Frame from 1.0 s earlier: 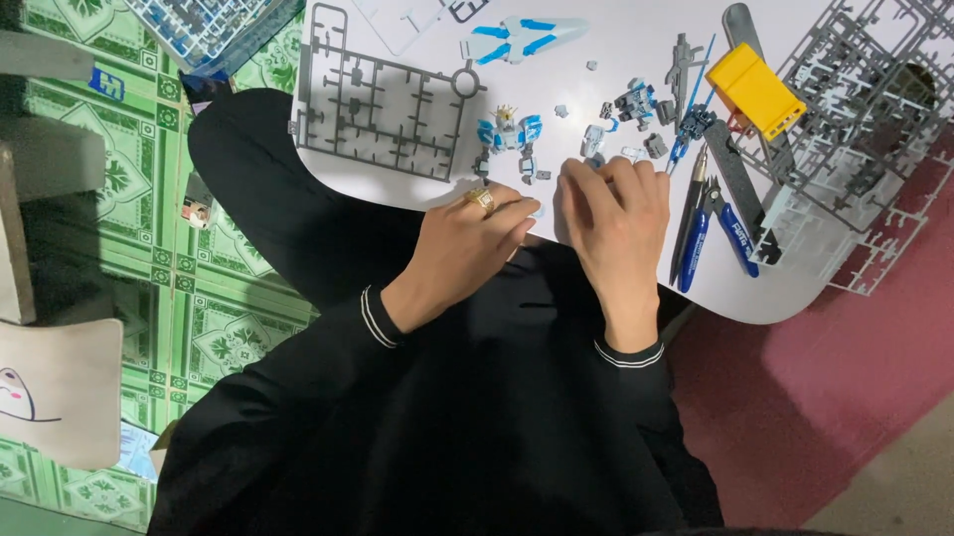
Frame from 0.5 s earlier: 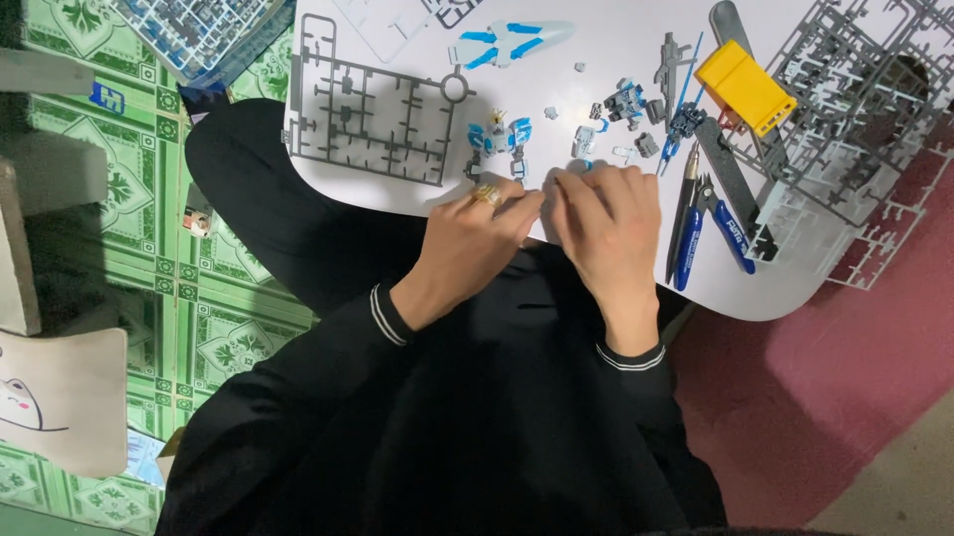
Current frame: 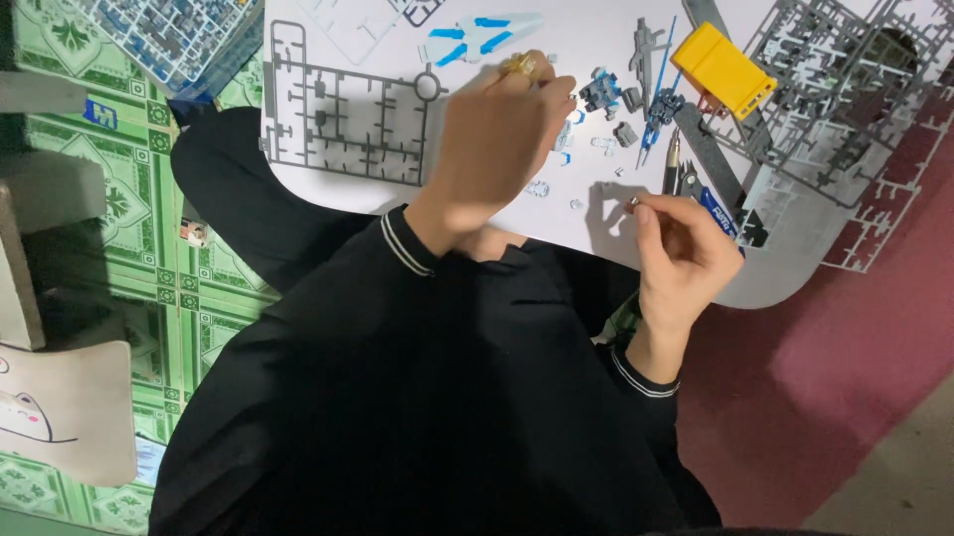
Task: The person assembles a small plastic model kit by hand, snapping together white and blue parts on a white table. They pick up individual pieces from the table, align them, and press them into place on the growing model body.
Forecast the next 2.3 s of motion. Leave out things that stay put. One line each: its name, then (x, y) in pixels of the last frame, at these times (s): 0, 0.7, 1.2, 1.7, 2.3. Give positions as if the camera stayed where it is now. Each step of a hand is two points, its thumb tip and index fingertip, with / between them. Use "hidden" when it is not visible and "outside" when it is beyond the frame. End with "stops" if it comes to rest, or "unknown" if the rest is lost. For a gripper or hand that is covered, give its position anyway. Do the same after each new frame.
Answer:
tiny dark gray model part: (632, 203) (602, 211) hidden hidden hidden
gray block-shaped model part: (625, 134) (625, 134) (625, 137) (608, 155) (608, 155)
left hand: (560, 101)/(557, 87) (556, 99)/(551, 98) (561, 157)/(561, 181) (582, 159)/(576, 166) (629, 98)/(639, 82)
right hand: (636, 211)/(646, 202) (604, 220)/(607, 205) (625, 162)/(631, 151) (639, 155)/(637, 145) (640, 150)/(654, 137)

